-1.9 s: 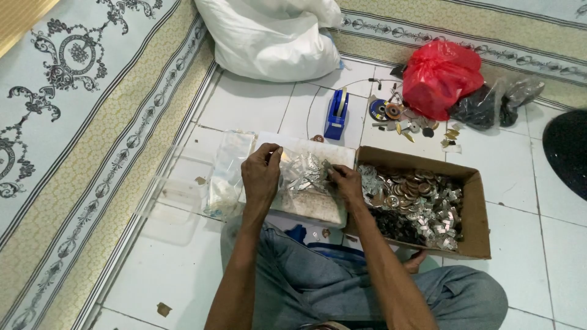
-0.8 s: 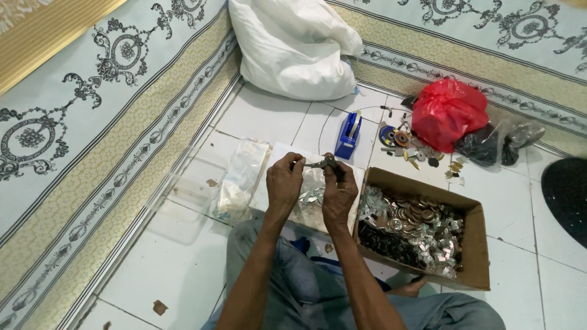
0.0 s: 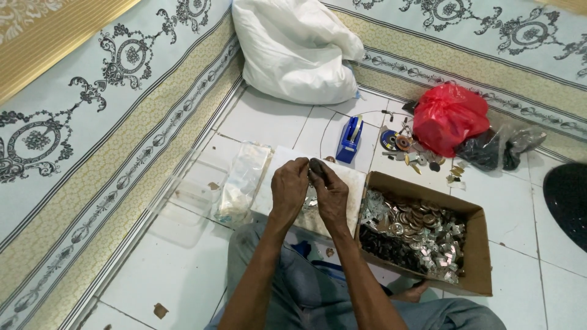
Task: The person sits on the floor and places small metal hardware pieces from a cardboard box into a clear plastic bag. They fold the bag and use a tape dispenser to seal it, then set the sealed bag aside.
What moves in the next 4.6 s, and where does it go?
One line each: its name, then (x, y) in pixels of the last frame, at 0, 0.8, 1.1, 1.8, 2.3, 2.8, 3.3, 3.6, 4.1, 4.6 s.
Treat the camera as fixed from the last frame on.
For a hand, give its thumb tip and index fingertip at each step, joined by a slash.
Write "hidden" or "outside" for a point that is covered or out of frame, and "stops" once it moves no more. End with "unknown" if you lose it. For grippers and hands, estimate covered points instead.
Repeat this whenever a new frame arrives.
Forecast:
small clear plastic bag: (308, 184) (300, 174) (303, 174) (303, 176) (304, 176) (300, 179) stops
bunch of flat metal pieces: hidden hidden (322, 196) (326, 199) (341, 165) (313, 163) hidden hidden hidden hidden
left hand: (307, 166)/(311, 164) (293, 158)/(295, 158) stops
right hand: (311, 174)/(315, 159) (338, 176)/(335, 172) (319, 206)/(325, 194) (334, 201)/(330, 195) (336, 166)/(342, 163) (300, 174)/(304, 170) (311, 168)/(309, 163) (320, 203)/(328, 187) (323, 204)/(323, 194) (328, 195)/(327, 189)

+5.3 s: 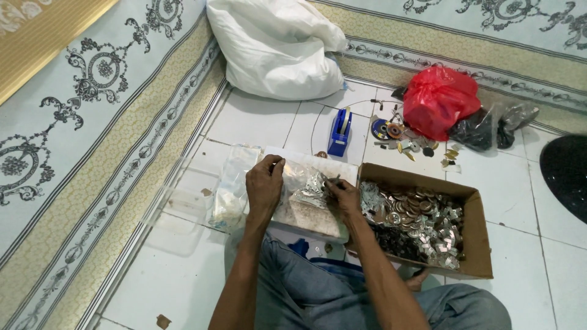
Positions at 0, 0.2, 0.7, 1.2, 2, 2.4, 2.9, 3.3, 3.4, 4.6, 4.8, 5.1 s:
bunch of flat metal pieces: (330, 183) (334, 173) (300, 165) (296, 167) hidden hidden hidden hidden hidden hidden hidden hidden
bunch of flat metal pieces: hidden hidden hidden hidden hidden hidden hidden (323, 184) (322, 184) (334, 176) (338, 166) (301, 166)
right hand: (323, 182)/(326, 181) (334, 175)/(337, 173) (296, 171)/(298, 166) (299, 175)/(296, 169) (332, 209)/(332, 198) (334, 207)/(336, 198) (314, 190)/(328, 186) (323, 192)/(329, 187) (324, 193)/(328, 188) (334, 183)/(335, 180) (336, 166)/(339, 166) (296, 169)/(298, 167)

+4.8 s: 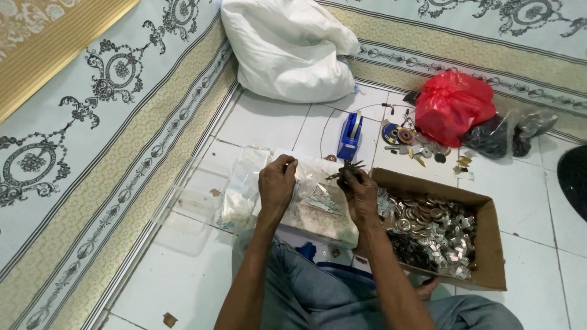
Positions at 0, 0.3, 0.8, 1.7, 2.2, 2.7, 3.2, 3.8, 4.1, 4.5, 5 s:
bunch of flat metal pieces: (348, 171) (311, 169) (304, 175) hidden hidden hidden hidden hidden hidden hidden hidden
bunch of flat metal pieces: hidden hidden hidden (333, 199) (330, 190) (312, 160) hidden hidden hidden hidden hidden
bunch of flat metal pieces: hidden hidden hidden hidden hidden hidden hidden (325, 193) (323, 187) (329, 187) (339, 165)
right hand: (346, 171)/(348, 170) (305, 173)/(308, 170) (307, 177)/(308, 173) (330, 209)/(333, 204) (331, 199)/(332, 192) (307, 166)/(311, 161) (307, 169)/(304, 165) (321, 200)/(328, 193) (323, 197)/(327, 193) (330, 195)/(330, 188) (336, 166)/(341, 165)

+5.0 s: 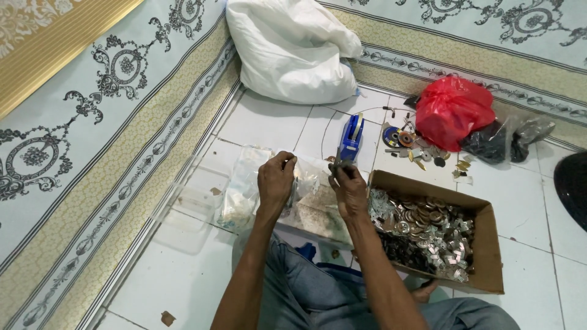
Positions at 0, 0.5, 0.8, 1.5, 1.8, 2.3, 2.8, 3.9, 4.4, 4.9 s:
bunch of flat metal pieces: (340, 166) (301, 169) hidden hidden hidden hidden hidden hidden hidden hidden
bunch of flat metal pieces: hidden hidden hidden hidden (336, 212) (332, 186) (296, 164) hidden hidden hidden
right hand: (337, 167)/(342, 166) (300, 174)/(300, 169) (314, 171)/(313, 159) (336, 217)/(335, 209) (337, 215)/(339, 205) (331, 188)/(331, 184) (296, 166)/(298, 161) (321, 218)/(320, 216) (322, 243)/(320, 229) (333, 239)/(329, 229)

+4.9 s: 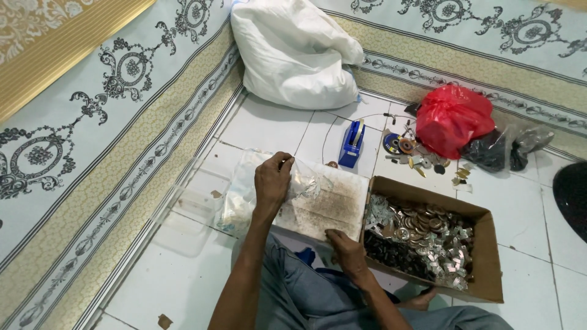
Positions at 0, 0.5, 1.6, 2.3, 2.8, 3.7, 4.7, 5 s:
small clear plastic bag: (297, 181) (296, 183) (303, 181) (298, 176) (306, 175) (306, 181) (309, 182) (312, 181)
bunch of flat metal pieces: hidden hidden (318, 192) (329, 191) (325, 161) (305, 164) (321, 167) (318, 166)
left hand: (290, 160)/(294, 161) (293, 163)/(295, 162) (298, 162)/(301, 163) (295, 157)/(297, 158) (299, 155)/(302, 156) (300, 159)/(302, 158) (303, 167)/(302, 166) (306, 159)/(306, 162)
right hand: (331, 241)/(327, 231) (298, 170)/(298, 165) (320, 197)/(321, 190) (335, 191)/(334, 186) (333, 161)/(334, 155) (315, 162)/(305, 161) (333, 170)/(324, 167) (331, 171)/(321, 168)

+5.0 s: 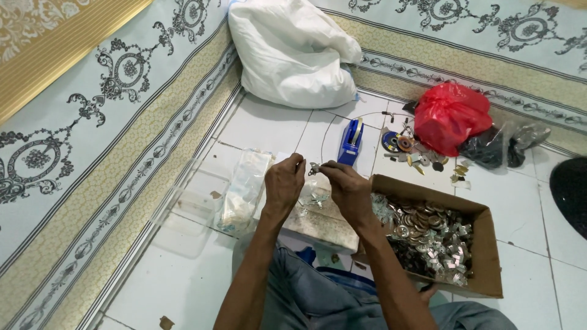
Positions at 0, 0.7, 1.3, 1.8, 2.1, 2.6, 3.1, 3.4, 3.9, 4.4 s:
small clear plastic bag: (309, 183) (305, 183) (295, 180) (295, 180) (299, 176) (301, 178) (302, 175) (302, 176) (301, 178) (311, 177)
bunch of flat metal pieces: (315, 169) (304, 163) hidden hidden hidden hidden hidden hidden hidden hidden
bunch of flat metal pieces: hidden hidden hidden (309, 191) (329, 179) (317, 161) hidden hidden hidden hidden
bunch of flat metal pieces: hidden hidden hidden hidden hidden hidden hidden (319, 201) (322, 185) (327, 163)
left hand: (302, 161)/(303, 164) (302, 159)/(301, 161) (290, 158)/(294, 160) (292, 157)/(294, 159) (294, 156)/(295, 158) (295, 157)/(296, 159) (295, 155)/(296, 157) (297, 157)/(298, 158) (299, 157)/(300, 159) (304, 158)/(305, 160)
right hand: (328, 173)/(318, 170) (305, 172)/(301, 164) (306, 203)/(319, 191) (313, 200)/(313, 197) (324, 187)/(324, 182) (319, 160)/(323, 156) (323, 165)/(323, 161) (312, 207)/(324, 198) (315, 209)/(318, 205) (332, 162)/(334, 158)

